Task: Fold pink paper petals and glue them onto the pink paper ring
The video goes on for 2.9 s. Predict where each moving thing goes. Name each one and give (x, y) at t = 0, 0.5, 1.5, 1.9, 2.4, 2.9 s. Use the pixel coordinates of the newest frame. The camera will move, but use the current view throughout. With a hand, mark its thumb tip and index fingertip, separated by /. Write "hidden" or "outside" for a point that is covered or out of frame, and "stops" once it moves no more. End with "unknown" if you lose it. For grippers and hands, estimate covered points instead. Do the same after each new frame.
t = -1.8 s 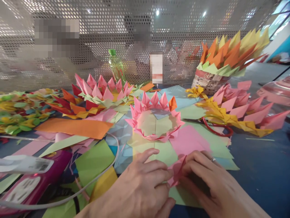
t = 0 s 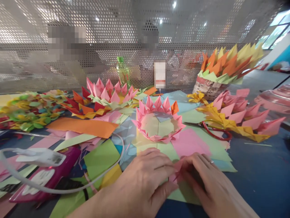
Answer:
pink folded paper petal: (176, 171) (179, 185) (178, 172) (180, 172) (183, 170) (184, 168)
left hand: (174, 183)/(180, 179) (164, 180)/(179, 183) (177, 187)/(173, 184) (179, 183)/(180, 183) (179, 176)/(183, 181) (179, 171)/(184, 177)
right hand: (189, 170)/(184, 172) (190, 173)/(184, 181) (204, 181)/(185, 178) (204, 186)/(186, 181) (200, 176)/(185, 174) (200, 172)/(187, 163)

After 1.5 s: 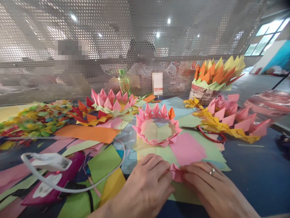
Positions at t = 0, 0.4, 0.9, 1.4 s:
pink folded paper petal: (176, 173) (177, 173) (180, 171) (181, 169)
left hand: (175, 187)/(171, 185) (176, 183)/(178, 184) (176, 176)/(180, 181) (177, 172)/(181, 178)
right hand: (198, 179)/(182, 178) (198, 183)/(183, 181) (195, 175)/(182, 175) (195, 172)/(184, 165)

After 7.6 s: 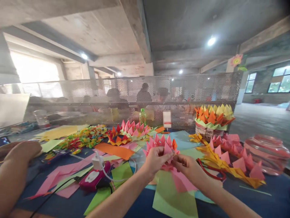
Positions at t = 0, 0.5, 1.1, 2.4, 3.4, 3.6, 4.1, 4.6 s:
pink folded paper petal: (169, 152) (171, 158) (173, 158) (171, 162) (171, 164) (171, 164) (171, 165) (171, 163)
left hand: (176, 153)/(172, 160) (173, 156)/(176, 167) (176, 164)/(175, 166) (173, 164)/(175, 165) (175, 169)/(175, 167) (176, 169)/(175, 168) (178, 174)/(177, 166) (177, 171)/(170, 159)
right hand: (172, 160)/(174, 168) (174, 167)/(175, 175) (176, 167)/(174, 171) (181, 169)/(178, 170) (177, 169)/(180, 173) (176, 169)/(180, 174) (177, 171)/(182, 177) (175, 168)/(181, 163)

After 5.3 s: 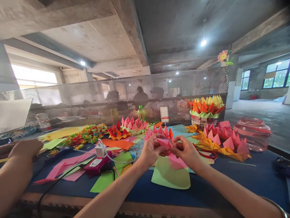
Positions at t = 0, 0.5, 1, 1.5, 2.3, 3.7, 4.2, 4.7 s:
pink folded paper petal: (164, 144) (164, 142) (164, 141) (162, 143) (163, 142) (165, 144) (161, 144) (156, 138)
dark blue hot glue gun: (282, 167) (282, 167) (282, 167) (282, 167) (282, 167) outside (253, 156) (210, 142)
left hand: (171, 145)/(165, 139) (168, 144)/(162, 138) (166, 142)/(163, 131) (167, 144)/(166, 146) (163, 136)/(167, 143) (166, 143)/(167, 147) (164, 141)/(163, 145) (156, 132)/(156, 142)
right hand: (169, 147)/(175, 143) (170, 146)/(173, 142) (171, 146)/(173, 141) (169, 149)/(169, 150) (167, 149)/(171, 157) (289, 168)/(275, 162) unknown

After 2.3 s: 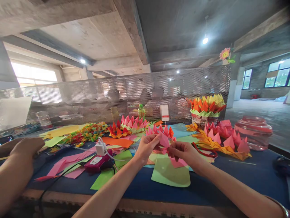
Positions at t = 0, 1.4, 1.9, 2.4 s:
pink folded paper petal: (164, 140) (166, 143) (161, 142) (156, 137)
dark blue hot glue gun: (282, 165) outside (254, 155) (211, 141)
left hand: (163, 135)/(167, 141) (166, 142)/(167, 145) (165, 139)/(164, 144) (157, 131)/(156, 140)
right hand: (168, 148)/(171, 155) outside/(276, 161) unknown

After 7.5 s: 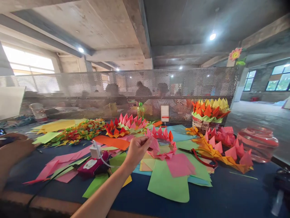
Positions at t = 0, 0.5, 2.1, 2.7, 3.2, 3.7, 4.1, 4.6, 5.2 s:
pink folded paper petal: (154, 144) (157, 138) (167, 169) (172, 176) (173, 178) (173, 177) (173, 179) (170, 183) (173, 180)
pink paper petal ring with one orange petal: (161, 144) (161, 144) hidden hidden (169, 156) (170, 157) stops
left hand: (153, 140)/(153, 147) (157, 135)/(157, 141) (168, 170)/(165, 176) (172, 174)/(170, 180) (171, 177)/(168, 182) (173, 179)/(169, 184) (171, 180)/(169, 186) (173, 187)/(176, 185) (172, 184)/(180, 184)

